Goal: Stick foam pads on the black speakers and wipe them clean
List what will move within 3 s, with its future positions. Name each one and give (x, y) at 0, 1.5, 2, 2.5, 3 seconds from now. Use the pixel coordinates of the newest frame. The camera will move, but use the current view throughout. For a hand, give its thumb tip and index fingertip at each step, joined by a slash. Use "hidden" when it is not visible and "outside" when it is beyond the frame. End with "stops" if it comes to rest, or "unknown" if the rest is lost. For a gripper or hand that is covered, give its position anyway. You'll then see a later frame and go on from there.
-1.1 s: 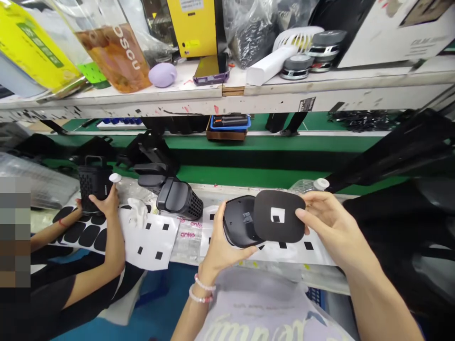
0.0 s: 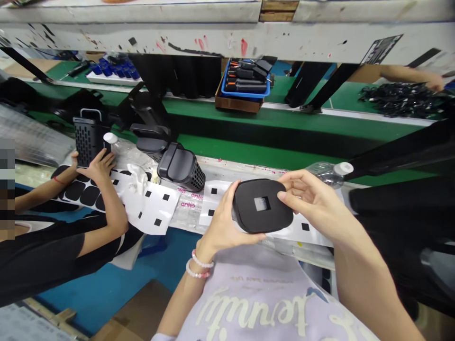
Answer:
black speaker with handle: (245, 210) (245, 211) (245, 209) (247, 203) (268, 187)
black foam pad with square hole: (263, 205) (261, 204) (260, 204) (248, 199) (233, 143)
left hand: (266, 239)/(238, 180) (265, 239)/(238, 180) (266, 239)/(238, 181) (262, 227)/(236, 179) (227, 167)/(213, 125)
right hand: (278, 192)/(279, 184) (276, 193)/(276, 185) (273, 194)/(269, 185) (253, 197)/(249, 173) (311, 195)/(289, 190)

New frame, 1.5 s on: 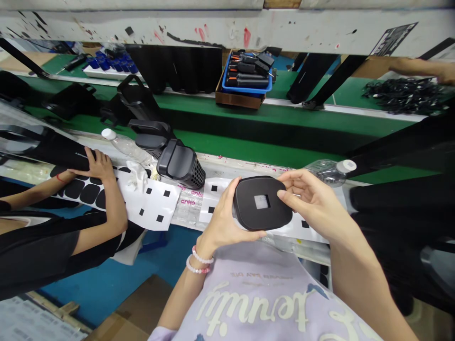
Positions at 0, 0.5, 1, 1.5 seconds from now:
black speaker with handle: (245, 208) (246, 206) (248, 201) (269, 184)
black foam pad with square hole: (262, 202) (261, 202) (249, 197) (234, 139)
left hand: (265, 236)/(238, 177) (267, 237)/(239, 178) (262, 225)/(237, 176) (228, 163)/(214, 120)
right hand: (277, 190)/(278, 182) (274, 192)/(271, 182) (254, 194)/(250, 170) (313, 193)/(291, 188)

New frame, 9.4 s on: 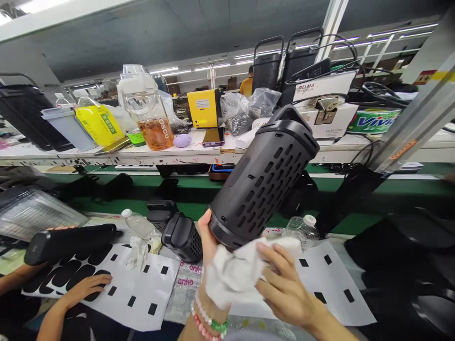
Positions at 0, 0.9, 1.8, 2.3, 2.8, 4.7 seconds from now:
black speaker with handle: (262, 182) (267, 187) (261, 197) (261, 193) (264, 197) (249, 255)
white wiping cloth: (240, 270) (309, 263) (307, 219) (308, 252) (361, 223) (228, 249)
clear plastic bottle with white cap: (301, 233) (301, 233) (295, 237) (332, 231) (313, 241) (312, 244)
left hand: (211, 206)/(241, 209) (215, 211)/(225, 199) (210, 222)/(202, 204) (205, 219)/(215, 206) (212, 221)/(209, 204) (210, 247)/(211, 246)
right hand: (266, 275)/(246, 272) (310, 255)/(315, 254) (313, 223)/(313, 217) (325, 236)/(316, 233) (340, 224)/(347, 222) (232, 264)/(227, 248)

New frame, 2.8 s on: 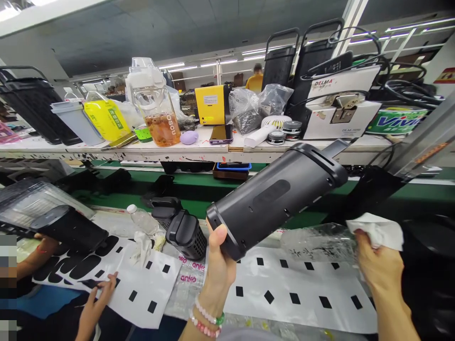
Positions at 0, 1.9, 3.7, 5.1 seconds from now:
black speaker with handle: (276, 200) (255, 258) (273, 231) (248, 268)
white wiping cloth: (377, 230) (233, 251) (349, 227) (292, 255)
left hand: (222, 223)/(217, 204) (215, 247)/(215, 246) (209, 229)/(216, 215) (214, 253)/(216, 254)
right hand: (354, 230)/(361, 228) (237, 266)/(232, 249) (338, 223)/(332, 221) (284, 246)/(284, 257)

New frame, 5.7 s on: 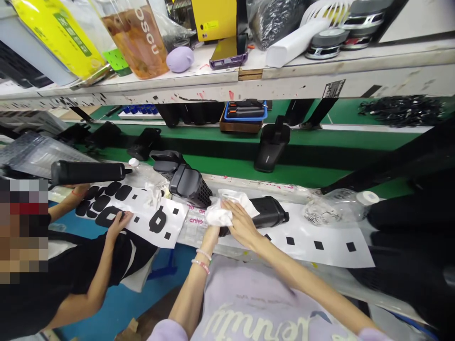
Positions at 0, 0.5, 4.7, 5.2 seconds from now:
black speaker with handle: (247, 217) (243, 217) (262, 202) (258, 213)
white wiping cloth: (229, 208) (251, 204) (344, 199) (339, 197)
right hand: (233, 227)/(222, 209) (259, 211)/(251, 197) (320, 173)/(291, 180) unknown

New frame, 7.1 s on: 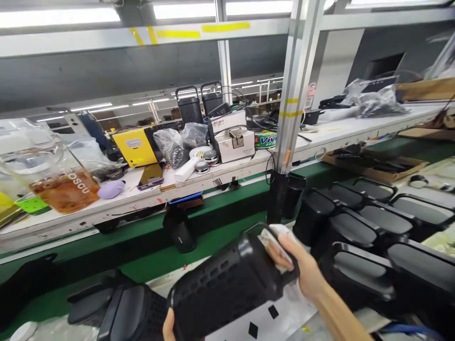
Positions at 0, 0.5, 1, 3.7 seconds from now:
black speaker with handle: (227, 282) (207, 223) (209, 217) (209, 217)
white wiping cloth: (279, 242) (224, 226) (232, 274) (236, 324)
black speaker with handle: (353, 277) (353, 277) (353, 277) (264, 261)
right hand: (278, 232)/(283, 260) (207, 226)/(212, 230) (237, 309)/(226, 282) (325, 228)/(333, 253)

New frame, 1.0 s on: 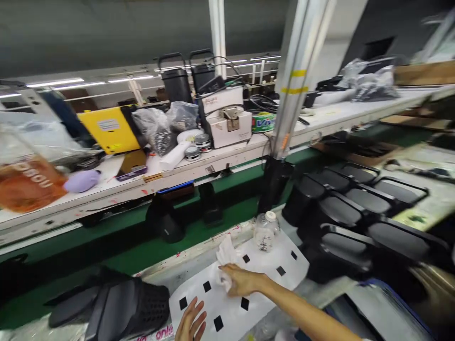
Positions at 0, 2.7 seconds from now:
white wiping cloth: (227, 260) (234, 316)
black speaker with handle: (343, 256) (260, 250)
left hand: (190, 304)/(192, 298) (177, 275)/(186, 258)
right hand: (231, 291)/(220, 268) (328, 218)/(334, 243)

